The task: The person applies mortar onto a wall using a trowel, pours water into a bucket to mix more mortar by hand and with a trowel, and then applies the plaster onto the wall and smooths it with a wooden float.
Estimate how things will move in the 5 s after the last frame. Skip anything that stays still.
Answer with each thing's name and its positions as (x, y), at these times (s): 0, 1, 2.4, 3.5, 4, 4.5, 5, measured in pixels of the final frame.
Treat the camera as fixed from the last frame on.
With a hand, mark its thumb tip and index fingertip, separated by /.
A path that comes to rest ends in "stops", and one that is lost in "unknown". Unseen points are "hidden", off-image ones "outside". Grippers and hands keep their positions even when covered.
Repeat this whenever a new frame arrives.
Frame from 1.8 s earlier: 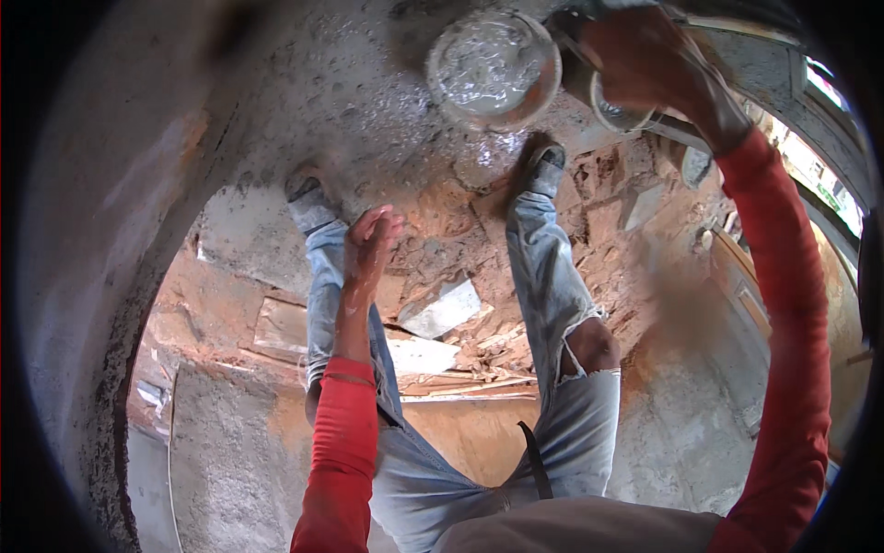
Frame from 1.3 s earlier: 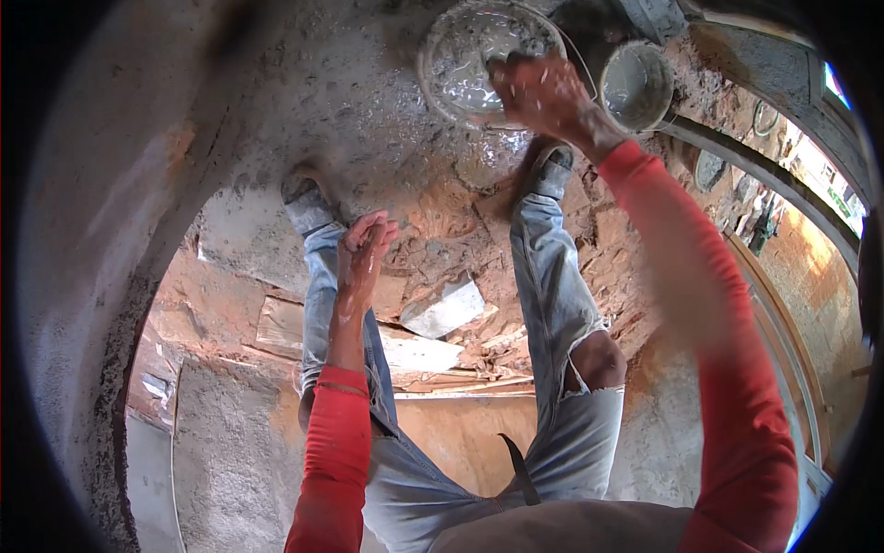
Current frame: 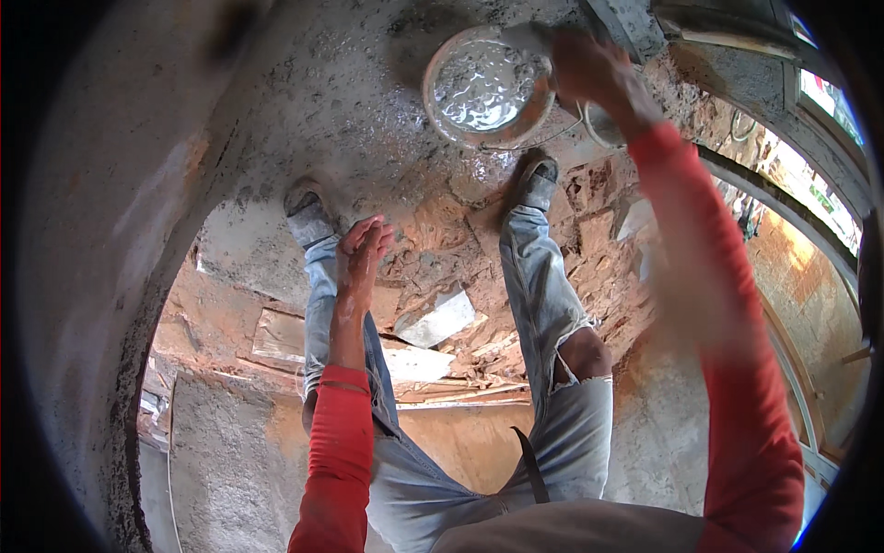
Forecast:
wooden-handled metal trowel: (532, 39) (561, 75) (515, 117) (549, 78) (496, 104) (502, 123) (511, 111)
left hand: (376, 220)/(380, 216) (390, 212)/(390, 209) (421, 62)/(418, 74) (451, 63)/(445, 75) (428, 69)/(422, 80) (428, 63)/(416, 72) (394, 79)/(388, 89)
right hand: (550, 67)/(542, 51) (581, 109)/(586, 107) (520, 130)/(516, 137) (544, 99)/(546, 92) (487, 131)/(487, 135) (524, 123)/(533, 129) (518, 157)/(531, 149)

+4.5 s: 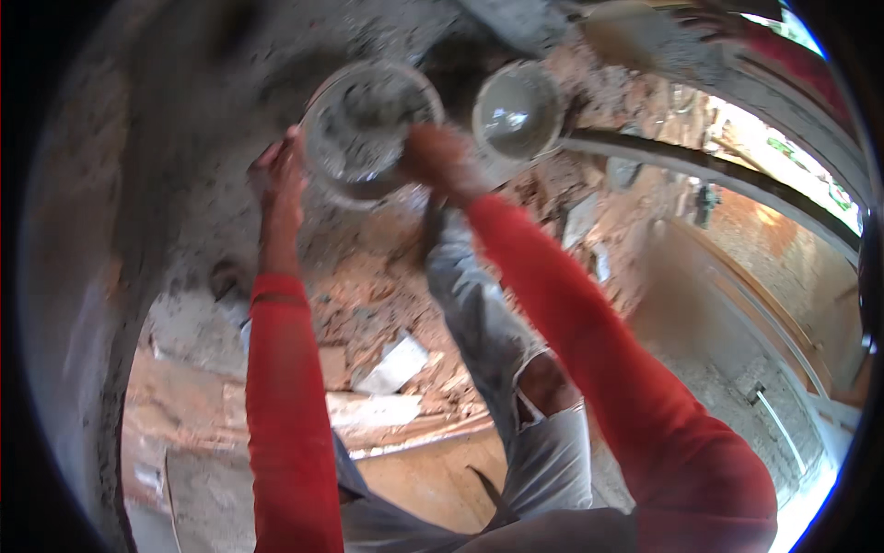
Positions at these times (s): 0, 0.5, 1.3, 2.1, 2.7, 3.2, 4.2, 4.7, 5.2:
wooden-handled metal trowel: (383, 173) (388, 158) (515, 127) (428, 187) (360, 158) (506, 51) (354, 162) (427, 76) (316, 227)
mortar bucket with wire handle: (372, 133) (356, 141) stops
left hand: (290, 131)/(291, 139) (271, 152)/(273, 160) (290, 516)/(299, 516) (319, 465)/(236, 435) (226, 399)/(163, 372) (210, 389)/(154, 365) (223, 398)/(172, 383) (206, 390)/(159, 371) (210, 404)/(172, 384)
right hand: (406, 167)/(418, 170) (404, 206)/(419, 193) (509, 149)/(510, 147) (451, 244)/(454, 234) (357, 194)/(356, 194) (455, 52)/(450, 57) (340, 188)/(334, 197) (369, 97)/(366, 105) (303, 257)/(315, 249)

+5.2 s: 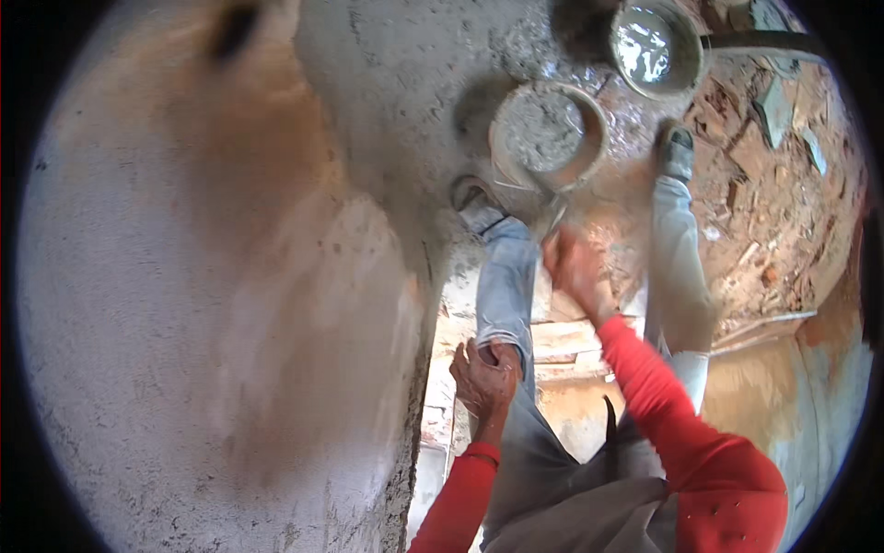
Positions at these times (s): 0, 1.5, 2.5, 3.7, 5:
wooden-handled metal trowel: (550, 214) (565, 126) (425, 142) (524, 48) (626, 227)
left hand: (499, 346)/(472, 340) (492, 342)/(465, 338) (483, 346)/(450, 335) (538, 322)/(489, 315) (632, 454)/(641, 410)
right hand: (547, 238)/(555, 229) (556, 159)/(565, 156) (432, 191)/(447, 191) (550, 110)/(549, 119) (631, 272)/(631, 268)

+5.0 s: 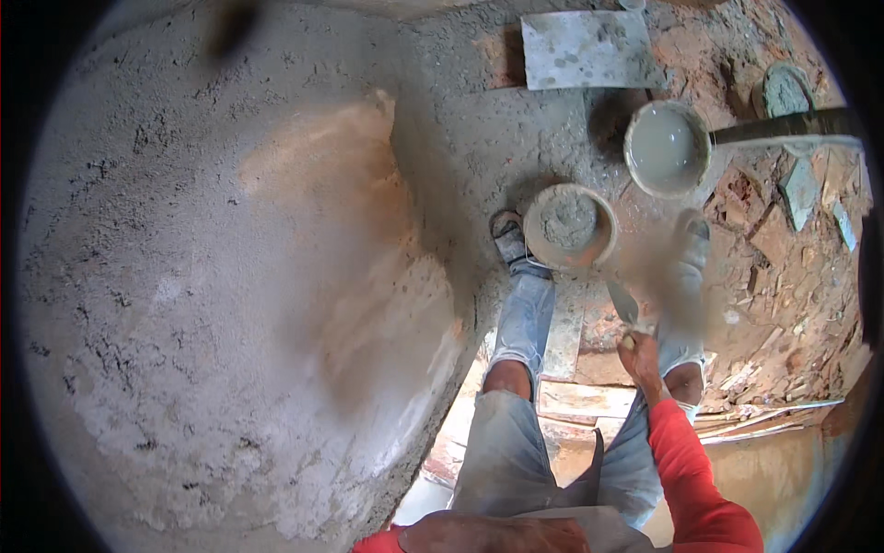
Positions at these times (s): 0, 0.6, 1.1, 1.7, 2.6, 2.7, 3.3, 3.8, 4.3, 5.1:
wooden-handled metal trowel: (624, 306) (629, 287) (589, 253) (669, 236) (561, 241) (569, 238) (530, 219) (564, 38) (554, 243) (641, 74)
mortar bucket with wire handle: (569, 227) (569, 227) (569, 227) (569, 227) (552, 242) (547, 250) (502, 249) (472, 274) (500, 264) (490, 271)
left hand: (527, 434)/(550, 418) (674, 551)/(690, 534) (589, 341)/(587, 346) (568, 266)/(578, 273) (535, 285)/(532, 280) (527, 298)/(522, 290) (492, 297)/(484, 289) (469, 325)/(461, 314) (480, 313)/(475, 310) (468, 319)/(465, 317)
right hand: (622, 343)/(624, 340) (620, 331)/(622, 327) (611, 277)/(607, 264) (670, 285)/(678, 272) (593, 256)/(593, 242) (597, 278)/(603, 264) (555, 266)/(557, 273) (507, 70)/(517, 75) (574, 294)/(581, 282) (607, 127)/(606, 123)

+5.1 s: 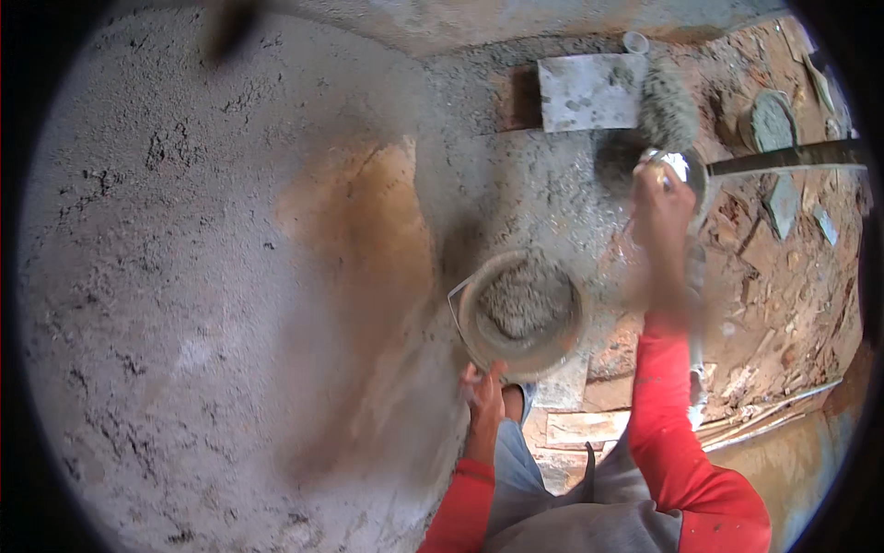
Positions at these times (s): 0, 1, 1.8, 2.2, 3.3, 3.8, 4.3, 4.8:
wooden-handled metal trowel: (666, 124) (582, 310) (383, 203) (559, 321) (470, 212) (592, 313) (663, 294) (475, 38)
mortar bucket with wire handle: (521, 314) (570, 308) (486, 352) (533, 353) (504, 317) (572, 345) (570, 327) (478, 392)
left hand: (500, 363)/(495, 361) (539, 358)/(531, 355) (478, 401)/(465, 391) (507, 401)/(497, 395) (498, 357)/(494, 356) (542, 388)/(529, 378) (542, 380)/(534, 384) (474, 437)/(470, 435)
right hand: (637, 174)/(634, 169) (611, 339)/(607, 334) (410, 274)/(427, 273) (584, 360)/(590, 350) (476, 234)/(488, 239) (636, 349)/(640, 337) (681, 353)/(671, 355) (482, 101)/(508, 113)

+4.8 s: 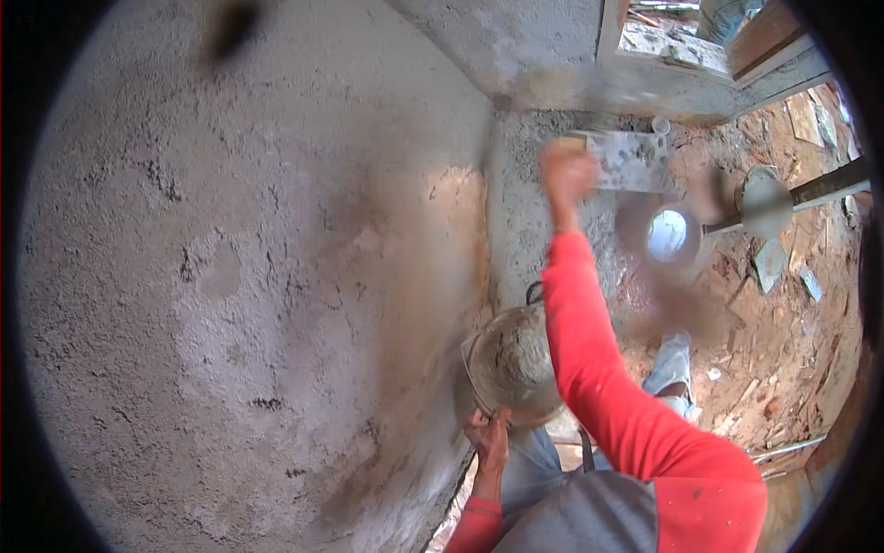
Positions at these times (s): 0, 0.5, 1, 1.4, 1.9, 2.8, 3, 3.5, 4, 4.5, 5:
wooden-handled metal trowel: (577, 118) (599, 327) (709, 238) (445, 123) (589, 367) (766, 118) (533, 71) (595, 330) (696, 333) (681, 322) (470, 28)
mortar bucket with wire handle: (518, 365) (576, 353) (597, 333) (518, 375) (593, 375) (549, 359) (519, 372) (592, 344) (679, 354) (582, 341) (511, 396)
left hand: (506, 408)/(501, 408) (549, 397)/(543, 394) (571, 385)/(564, 381) (505, 412)/(503, 413) (561, 420)/(555, 420) (522, 411)/(518, 410) (502, 421)/(497, 422) (549, 394)/(542, 384) (626, 404)/(616, 375) (553, 398)/(544, 385) (488, 439)/(483, 435)
right hand: (575, 152)/(585, 162) (623, 360)/(628, 353) (709, 302)/(701, 305) (498, 198)/(516, 216) (634, 382)/(638, 378) (728, 178)/(717, 186) (550, 125)/(561, 142) (642, 361)/(644, 356) (702, 367)/(710, 364) (696, 364)/(683, 371) (515, 120)/(540, 137)

